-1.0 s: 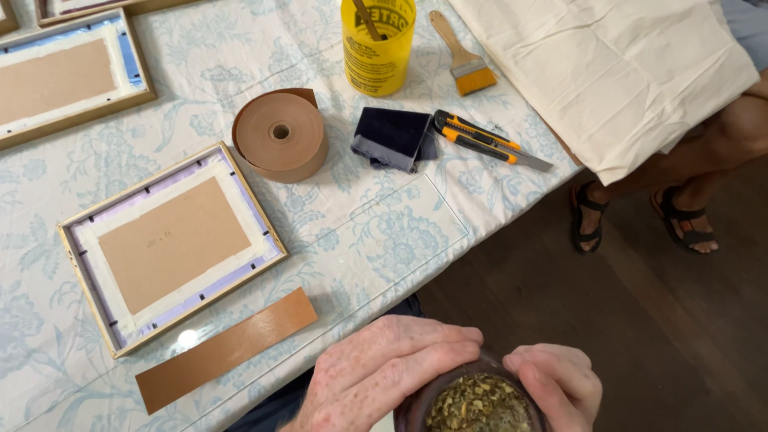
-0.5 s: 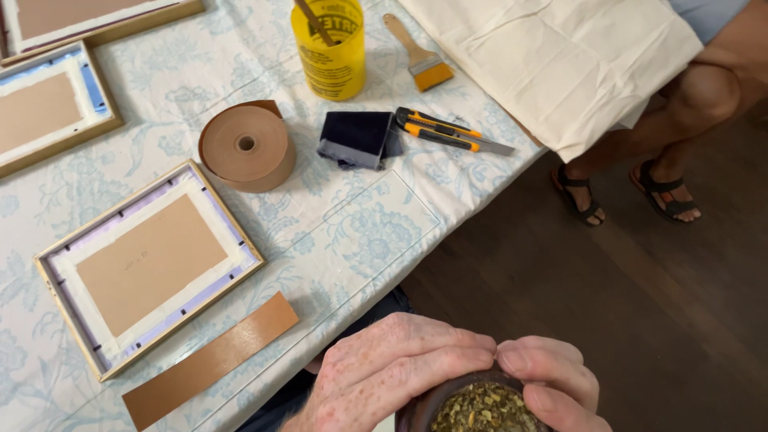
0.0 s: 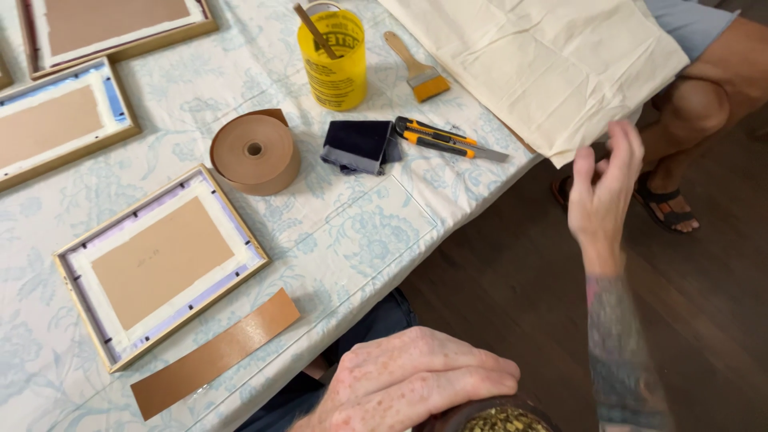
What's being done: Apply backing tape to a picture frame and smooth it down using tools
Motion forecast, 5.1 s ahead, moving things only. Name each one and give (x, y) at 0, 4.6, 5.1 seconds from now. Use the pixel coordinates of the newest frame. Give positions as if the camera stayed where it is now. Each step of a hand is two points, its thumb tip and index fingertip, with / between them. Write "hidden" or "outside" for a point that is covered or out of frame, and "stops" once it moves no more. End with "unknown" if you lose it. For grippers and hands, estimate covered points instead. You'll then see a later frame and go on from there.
brown paper tape strip: (217, 353) (236, 323) (242, 327)
left hand: (464, 418)/(510, 378) (159, 370)/(133, 359) (160, 364)/(133, 355)

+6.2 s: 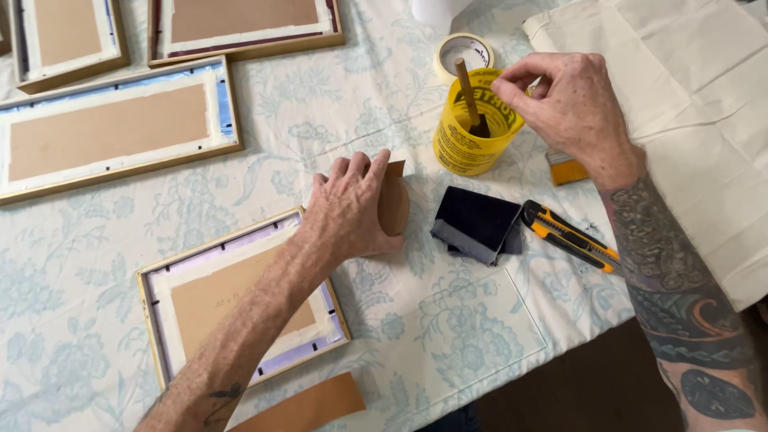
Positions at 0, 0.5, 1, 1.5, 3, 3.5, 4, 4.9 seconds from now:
yellow plastic cup: (476, 124) (476, 121) (503, 144) (508, 144) (504, 117) stops
black foam brush with wooden handle: (470, 101) (474, 106) (506, 127) (522, 118) (565, 233) (326, 424) outside (390, 405)
roll of brown paper tape: (374, 202) (362, 188) stops
left hand: (399, 246)/(386, 154) (500, 171)/(456, 68) (507, 178)/(493, 99) (503, 184)/(494, 103) (227, 402)/(216, 386) outside outside outside
right hand: (495, 85)/(500, 82) (465, 102)/(478, 99) (503, 116)/(517, 103) (515, 106)/(538, 98) (560, 243)/(551, 207) (334, 420)/(337, 403) outside (382, 401)/(392, 396)

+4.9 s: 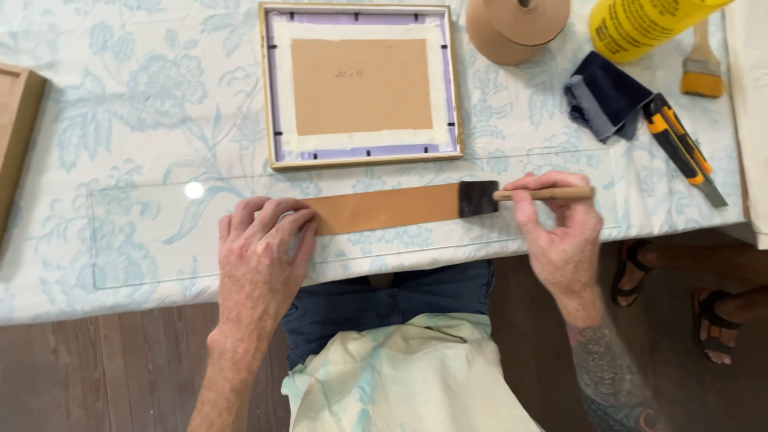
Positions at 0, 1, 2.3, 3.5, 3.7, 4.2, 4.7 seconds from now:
black foam brush with wooden handle: (523, 194) (448, 195) (527, 162) (246, 206) (290, 222) outside outside
left hand: (311, 221)/(314, 218) (308, 222)/(306, 222) (407, 268)/(403, 238) (465, 263)/(418, 219) (460, 257)/(421, 222) (421, 237)/(432, 203) (424, 210)/(438, 186)
right hand: (516, 189)/(531, 185) (437, 199)/(437, 192) (510, 158)/(515, 150) (253, 216)/(267, 199) (300, 229)/(287, 215) outside outside

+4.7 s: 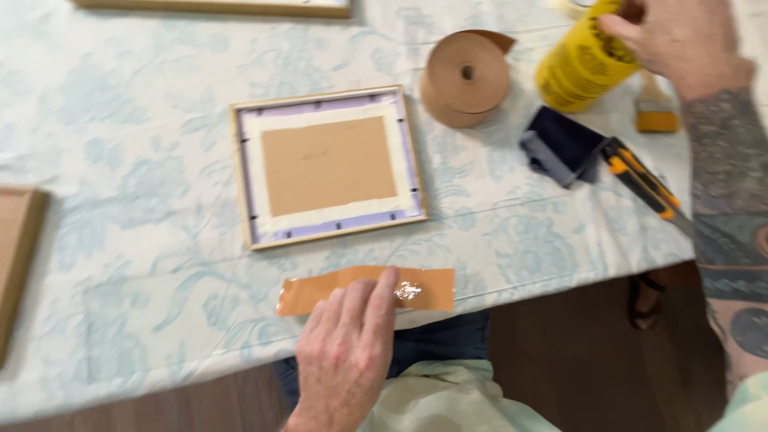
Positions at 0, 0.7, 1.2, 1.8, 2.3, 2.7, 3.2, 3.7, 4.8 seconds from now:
brown paper tape strip: (366, 288) (320, 316) (322, 305) (360, 219) (344, 208) (351, 203) (354, 206) stops
black foam brush with wooden handle: (542, 64) (549, 32) (549, 32) (549, 32) hidden hidden hidden hidden hidden
left hand: (381, 292)/(391, 269) (310, 323)/(311, 296) (331, 329)/(269, 288) (260, 264)/(242, 217) (266, 219)/(255, 175) (280, 213)/(269, 173) (285, 216)/(276, 173) stops
right hand: (603, 21)/(638, 17) (393, 330)/(389, 299) (343, 305)/(352, 303) (438, 190)/(434, 181) (411, 201)/(422, 191) (424, 194)/(434, 187) (425, 201)/(434, 194) (423, 204)/(431, 195) (428, 208)/(436, 171)

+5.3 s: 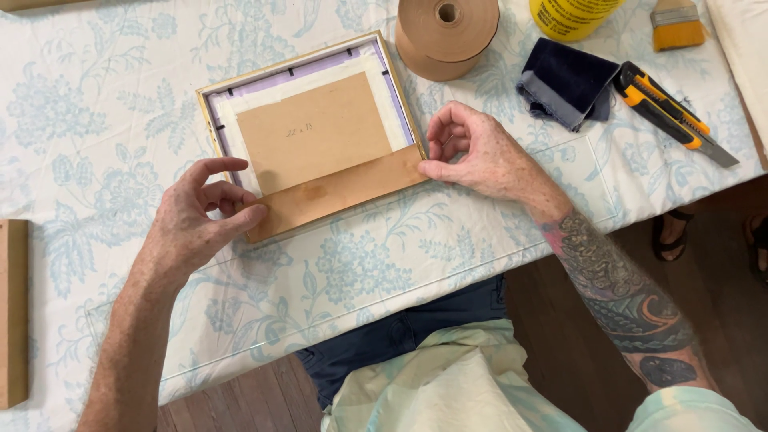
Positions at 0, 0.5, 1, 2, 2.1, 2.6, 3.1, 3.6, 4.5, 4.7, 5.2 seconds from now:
left hand: (257, 211)/(248, 172) (256, 212)/(247, 172) (255, 212)/(248, 175) (255, 227)/(244, 179) (257, 227)/(243, 179) (253, 231)/(241, 177) (258, 233)/(239, 179) (254, 236)/(229, 183) stops

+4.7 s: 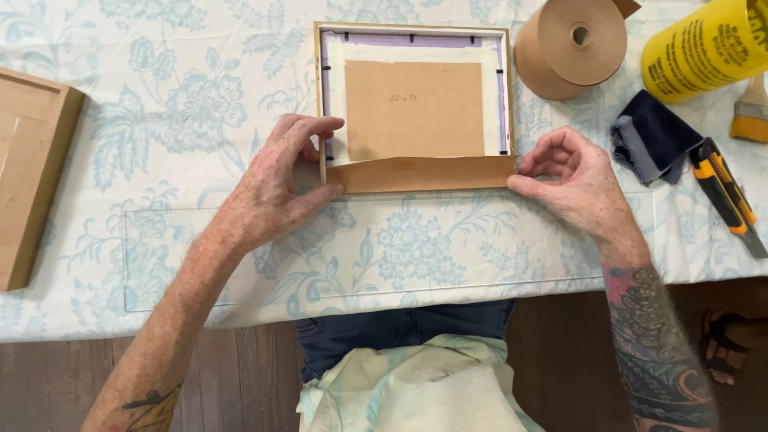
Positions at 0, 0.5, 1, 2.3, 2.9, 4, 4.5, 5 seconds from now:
left hand: (335, 191)/(340, 128) (334, 190)/(337, 128) (421, 245)/(403, 195) (376, 350)/(384, 356) (357, 268)/(355, 259) (619, 365)/(663, 299) (445, 421)/(449, 324) (415, 378)/(361, 253)
right hand: (511, 184)/(535, 158) (510, 184)/(535, 162) (440, 237)/(431, 220) (499, 358)/(486, 360) (460, 298)/(458, 293) outside/(698, 344) unknown

